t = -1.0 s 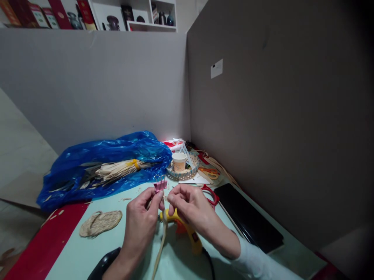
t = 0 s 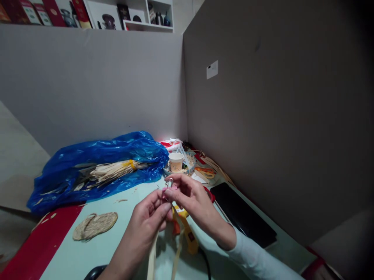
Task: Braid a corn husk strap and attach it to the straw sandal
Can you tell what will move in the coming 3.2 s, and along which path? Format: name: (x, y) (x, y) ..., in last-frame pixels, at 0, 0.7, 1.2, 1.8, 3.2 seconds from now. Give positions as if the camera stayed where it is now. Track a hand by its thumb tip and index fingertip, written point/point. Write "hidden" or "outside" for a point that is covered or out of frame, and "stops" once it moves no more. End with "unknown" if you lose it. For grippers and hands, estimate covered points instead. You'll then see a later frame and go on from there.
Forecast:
left hand: (175, 200)/(172, 198) (166, 196)/(164, 204) (164, 194)/(160, 187) (159, 193)/(160, 190) (143, 231)/(147, 217)
right hand: (165, 189)/(165, 182) (158, 200)/(155, 197) (162, 194)/(166, 199) (162, 196)/(168, 204) (167, 193)/(174, 202)

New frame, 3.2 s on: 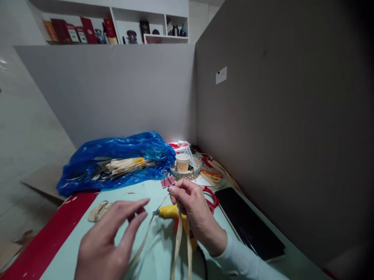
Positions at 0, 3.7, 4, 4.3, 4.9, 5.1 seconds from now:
corn husk strips with pink binder clip: (171, 192) (160, 201) (162, 200) (156, 211) (149, 217) (150, 217)
left hand: (146, 215)/(150, 204) (130, 172)/(132, 167) (130, 173)/(134, 168) (159, 208)/(164, 206) (150, 211)/(148, 216) (153, 212)/(149, 216)
right hand: (170, 186)/(175, 195) (159, 193)/(165, 204) (160, 192)/(166, 201) (155, 202)/(156, 210) (155, 218)/(156, 223) (155, 221)/(155, 232)

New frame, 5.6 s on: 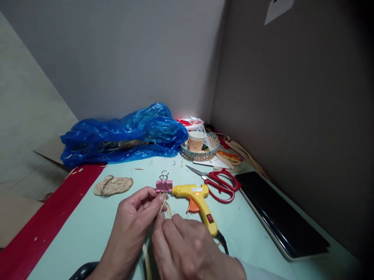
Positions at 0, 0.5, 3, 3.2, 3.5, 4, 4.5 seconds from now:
corn husk strips with pink binder clip: (164, 199) (163, 199) (170, 187) (173, 186) (162, 196) (160, 199) (149, 211)
right hand: (163, 233)/(156, 225) (165, 196)/(169, 191) (167, 187)/(171, 200) (171, 186)/(175, 200) (160, 201)/(160, 214) (161, 214)/(158, 214) (164, 242)/(155, 220)

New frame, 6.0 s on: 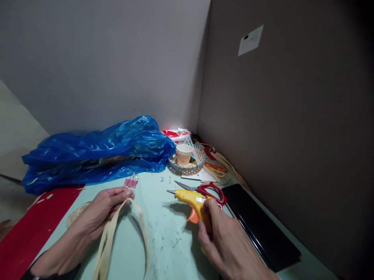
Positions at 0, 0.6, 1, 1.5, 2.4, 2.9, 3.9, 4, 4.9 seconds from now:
corn husk strips with pink binder clip: (128, 201) (161, 197) (160, 196) (160, 205) (164, 196) (160, 196) stops
yellow hot glue gun: (195, 201) (199, 188) stops
left hand: (139, 194)/(133, 196) (166, 186)/(162, 196) (166, 187)/(158, 196) (166, 197)/(156, 206) (166, 187)/(168, 192) (166, 188)/(159, 197) (164, 196)/(160, 202) (162, 195)/(158, 205) (160, 198)/(159, 209)
right hand: (202, 220)/(202, 219) (207, 205)/(206, 201) (173, 188)/(164, 175) (170, 200)/(160, 185) (170, 190)/(160, 173) (173, 195)/(163, 178) (167, 200)/(165, 203) (169, 200)/(165, 202) (164, 193)/(162, 202)

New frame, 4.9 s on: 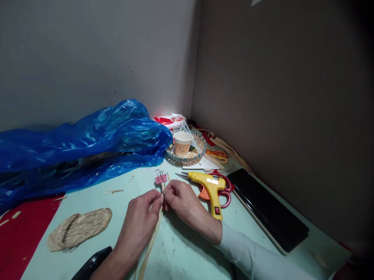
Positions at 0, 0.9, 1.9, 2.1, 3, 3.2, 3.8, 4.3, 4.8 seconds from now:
left hand: (163, 197)/(164, 211) (168, 205)/(169, 218) (167, 197)/(160, 208) (166, 192)/(154, 206) (165, 199)/(159, 213) (164, 201)/(158, 217) (162, 226)/(174, 216) (163, 192)/(163, 197) (168, 202)/(165, 205)
right hand: (167, 190)/(166, 201) (169, 194)/(166, 200) (172, 212)/(165, 209) (167, 217)/(159, 212) (165, 195)/(165, 207) (168, 196)/(168, 208) (167, 201)/(178, 210) (169, 198)/(166, 213) (169, 199)/(168, 215)

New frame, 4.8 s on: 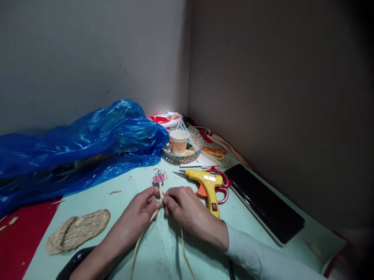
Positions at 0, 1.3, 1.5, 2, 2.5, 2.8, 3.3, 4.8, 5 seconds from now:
left hand: (165, 201)/(163, 204) (163, 199)/(158, 208) (165, 197)/(156, 209) (161, 202)/(158, 212) (158, 203)/(158, 221) (160, 215)/(165, 221) (154, 201)/(159, 208) (163, 204)/(159, 211) (161, 204)/(157, 211)
right hand: (166, 198)/(166, 213) (166, 223)/(160, 217) (166, 225)/(159, 218) (162, 199)/(164, 211) (164, 201)/(162, 210) (165, 200)/(165, 213) (164, 200)/(162, 214) (169, 229)/(159, 225) (156, 226)/(157, 224)

